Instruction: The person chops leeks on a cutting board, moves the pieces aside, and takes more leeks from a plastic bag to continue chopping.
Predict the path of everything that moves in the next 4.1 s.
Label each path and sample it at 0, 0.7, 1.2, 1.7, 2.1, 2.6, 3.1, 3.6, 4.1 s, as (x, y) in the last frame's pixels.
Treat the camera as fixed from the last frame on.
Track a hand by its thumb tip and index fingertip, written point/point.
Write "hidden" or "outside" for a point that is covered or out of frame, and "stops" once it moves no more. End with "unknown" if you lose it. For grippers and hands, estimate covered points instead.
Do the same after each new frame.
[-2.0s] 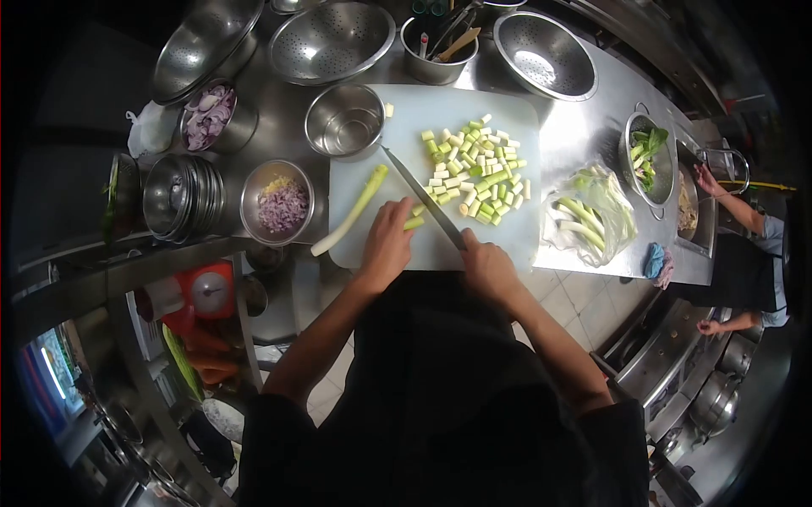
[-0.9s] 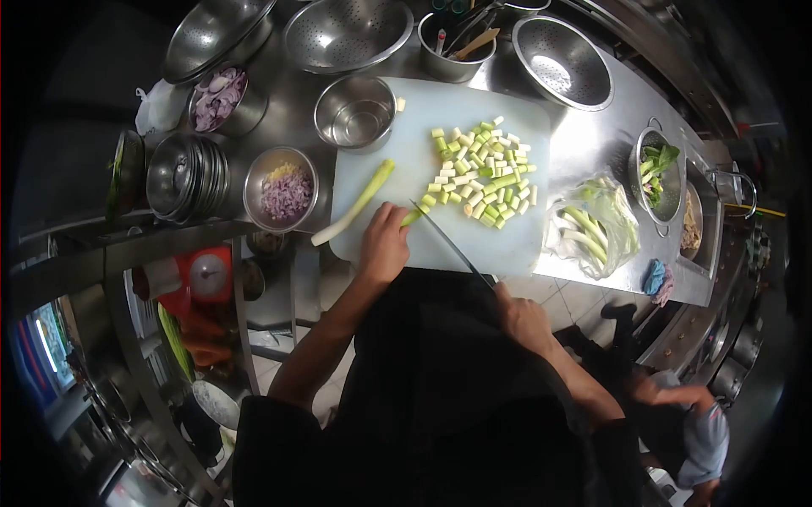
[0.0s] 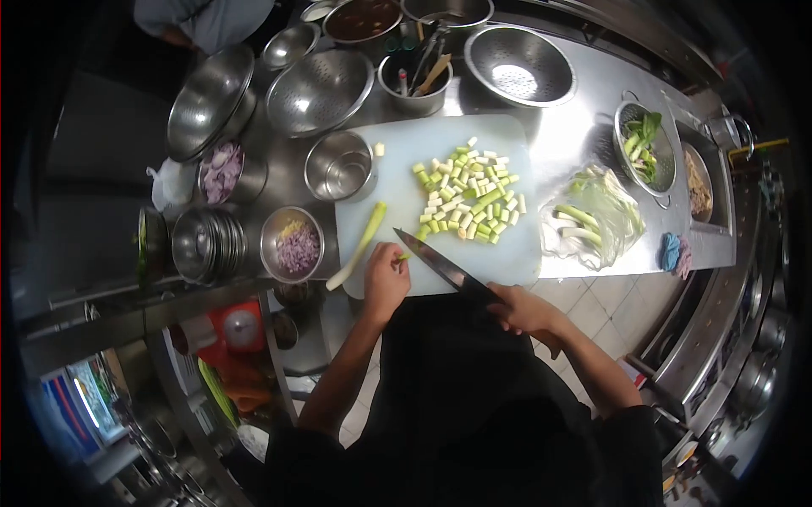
large kitchen knife: (450, 273) (577, 280) (654, 303) (651, 290) (650, 275) (525, 258) (464, 265) (484, 253) (484, 253)
short green leek ends: (402, 256) (518, 194) hidden hidden hidden hidden hidden hidden hidden
bunch of leek stalks: hidden hidden hidden (605, 213) (600, 219) (367, 239) (391, 251) (400, 255) (398, 262)
left hand: (403, 258)/(401, 250) (516, 198)/(526, 189) (610, 177)/(617, 173) (586, 228)/(588, 215) (582, 222)/(589, 203) (370, 263)/(357, 249) (385, 261)/(379, 238) (401, 265)/(400, 242) (337, 226)/(331, 210)
right hand: (497, 301)/(490, 289) (584, 337)/(580, 321) (638, 348)/(637, 330) (639, 328)/(637, 311) (638, 320)/(637, 303) (559, 310)/(556, 288) (492, 305)/(496, 282) (513, 294)/(515, 280) (518, 296)/(521, 280)

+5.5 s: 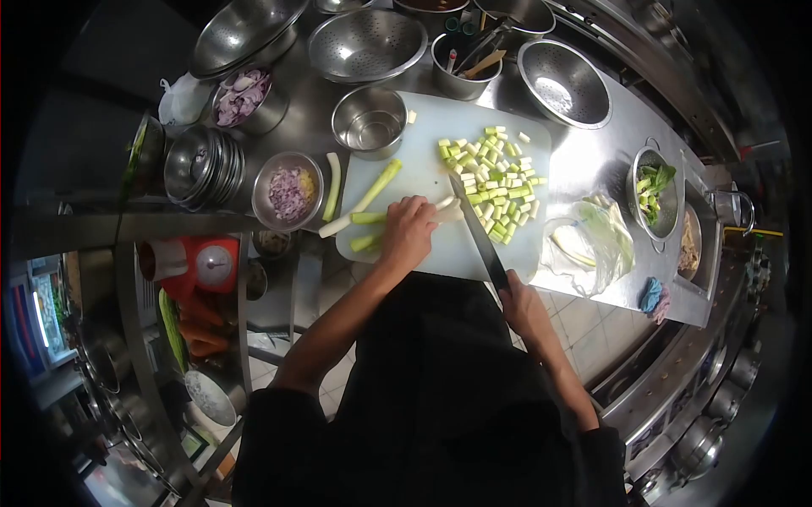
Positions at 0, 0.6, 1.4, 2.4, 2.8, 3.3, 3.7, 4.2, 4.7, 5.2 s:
large kitchen knife: (481, 238) (490, 239) (462, 220) (468, 225) (466, 208) (475, 235) (450, 197) (459, 224) (463, 224) (465, 243)
bunch of leek stalks: (400, 226) (403, 210) (406, 225) (405, 217) (415, 222) (421, 220) (420, 221) (423, 219) (428, 224) (432, 226)
left hand: (431, 223)/(434, 206) (425, 205)/(425, 187) (437, 230)/(438, 212) (441, 212)/(442, 196) (454, 215)/(454, 197) (438, 230)/(437, 209) (438, 229)/(440, 210) (446, 225)/(447, 209) (429, 236)/(431, 209) (435, 238)/(442, 223)
right hand: (502, 289)/(509, 272) (512, 289)/(518, 269) (495, 273)/(494, 261) (501, 273)/(500, 258) (490, 250)/(494, 238) (508, 292)/(510, 271) (480, 252)/(485, 242) (487, 275)/(493, 266) (490, 278)/(495, 267) (492, 296)/(497, 277)

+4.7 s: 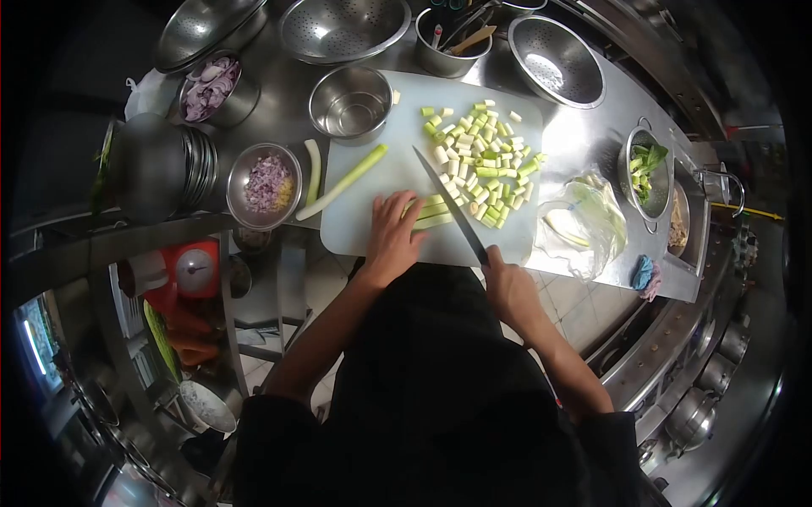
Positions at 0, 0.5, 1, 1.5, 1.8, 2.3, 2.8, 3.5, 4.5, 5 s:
large kitchen knife: (455, 210) (459, 230) (448, 204) (427, 196) (439, 228) (416, 195) (444, 210) (443, 201) (427, 244) (464, 204)
bunch of leek stalks: (419, 213) (423, 215) (426, 214) (420, 218) (410, 216) (407, 211) (417, 211) (407, 210) (410, 221) (409, 227)
left hand: (420, 225)/(422, 196) (426, 226)/(434, 211) (427, 224)/(429, 206) (421, 230)/(424, 208) (407, 237)/(408, 212) (409, 226)/(414, 207) (413, 206)/(415, 193) (403, 205)/(404, 192) (407, 227)/(411, 209) (412, 222)/(415, 210)
right hand: (486, 266)/(491, 254) (489, 285)/(494, 265) (476, 262)/(483, 250) (456, 251)/(462, 239) (466, 289)/(474, 277) (439, 250)/(447, 238) (477, 265)/(481, 252) (466, 260)/(473, 250) (451, 306)/(458, 287) (473, 262)/(480, 245)

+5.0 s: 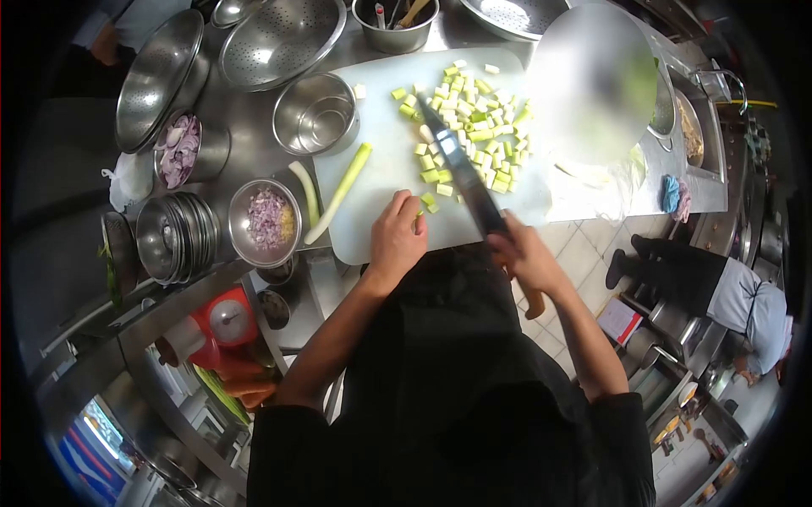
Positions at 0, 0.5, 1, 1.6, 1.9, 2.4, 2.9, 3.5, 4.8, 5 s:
large kitchen knife: (466, 177) (493, 215) (480, 208) (464, 199) (461, 203) (450, 211) (444, 199) (457, 220) (414, 209) (417, 209)
long leek stalk: (340, 194) (340, 194) (340, 194) (350, 177) (374, 211) (363, 210) (362, 215) (377, 232) stops
bunch of leek stalks: (417, 218) (443, 158) hidden hidden hidden hidden hidden hidden hidden hidden
left hand: (419, 212)/(417, 200) (454, 163)/(444, 149) (651, 111)/(650, 96) (362, 164)/(347, 150) (346, 240)/(334, 233) (373, 210)/(381, 190) (381, 209)/(386, 191) (402, 221)/(405, 202) (389, 232)/(393, 221) (393, 226)/(391, 219)
right hand: (494, 236)/(496, 215) (532, 253)/(527, 235) (577, 261)/(572, 244) (514, 234)/(506, 214) (499, 257)/(498, 236) (498, 270)/(499, 250) (504, 246)/(497, 224) (510, 265)/(506, 246) (470, 256)/(467, 239) (473, 257)/(471, 240)

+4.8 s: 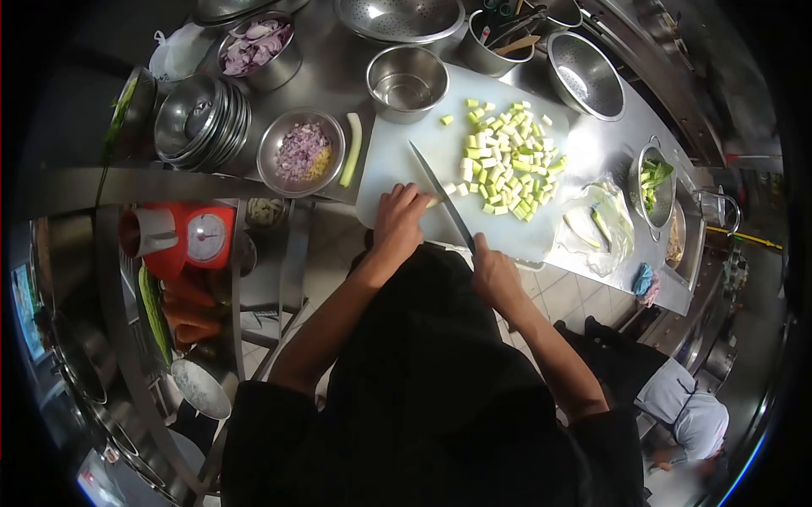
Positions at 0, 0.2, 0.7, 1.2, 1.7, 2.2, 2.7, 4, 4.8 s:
large kitchen knife: (447, 200) (453, 200) (457, 192) (439, 196) (429, 189) (420, 198) (536, 221) (472, 201) (473, 204)
short curved leek stalk: (354, 150) (354, 150) (354, 150) (354, 150) (354, 150) (354, 150) (354, 150) (408, 189) (414, 197)
left hand: (419, 210)/(428, 201) (424, 206)/(427, 198) (417, 210)/(419, 186) (416, 209)/(418, 198) (418, 208)/(415, 203) (418, 203)/(417, 197) (562, 182)/(570, 175) (419, 194)/(429, 171) (415, 199)/(421, 192)
right hand: (479, 259)/(481, 243) (485, 259)/(488, 244) (481, 247)/(487, 232) (474, 253)/(474, 234) (465, 244)/(468, 231) (463, 249)/(463, 231) (552, 262)/(549, 243) (498, 252)/(501, 242) (506, 255)/(508, 243)

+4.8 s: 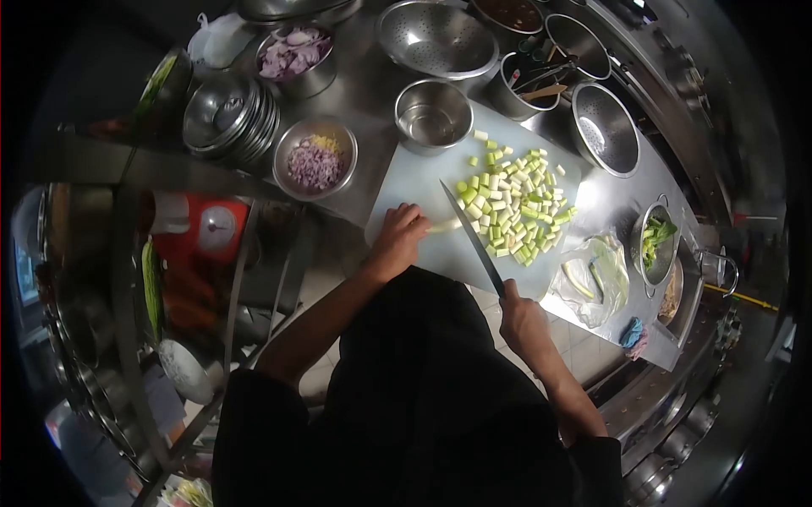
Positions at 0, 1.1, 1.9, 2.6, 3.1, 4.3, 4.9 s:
large kitchen knife: (477, 243) (445, 219) (426, 223) (459, 228) (523, 251) (551, 284) (547, 258)
short curved leek stalk: (422, 228) (402, 226) (415, 220) (420, 230) (418, 212) hidden hidden
clear plastic bag: (591, 279) (591, 279) (591, 279) (591, 279) (591, 279) (603, 278) (628, 298)
bunch of leek stalks: (585, 279) (585, 279) (585, 279) (585, 279) (585, 279) (638, 291) (641, 314)
left hand: (423, 231)/(430, 225) (405, 231)/(406, 209) (412, 224)/(411, 221) (417, 226)/(421, 216) (422, 216)/(422, 206) (622, 287)/(633, 275) (666, 289)/(665, 280)
right hand: (501, 296)/(504, 285) (470, 269)/(475, 254) (458, 278)/(462, 266) (483, 285)/(491, 273) (530, 312)/(535, 304) (563, 348)/(566, 339) (562, 326)/(565, 307)

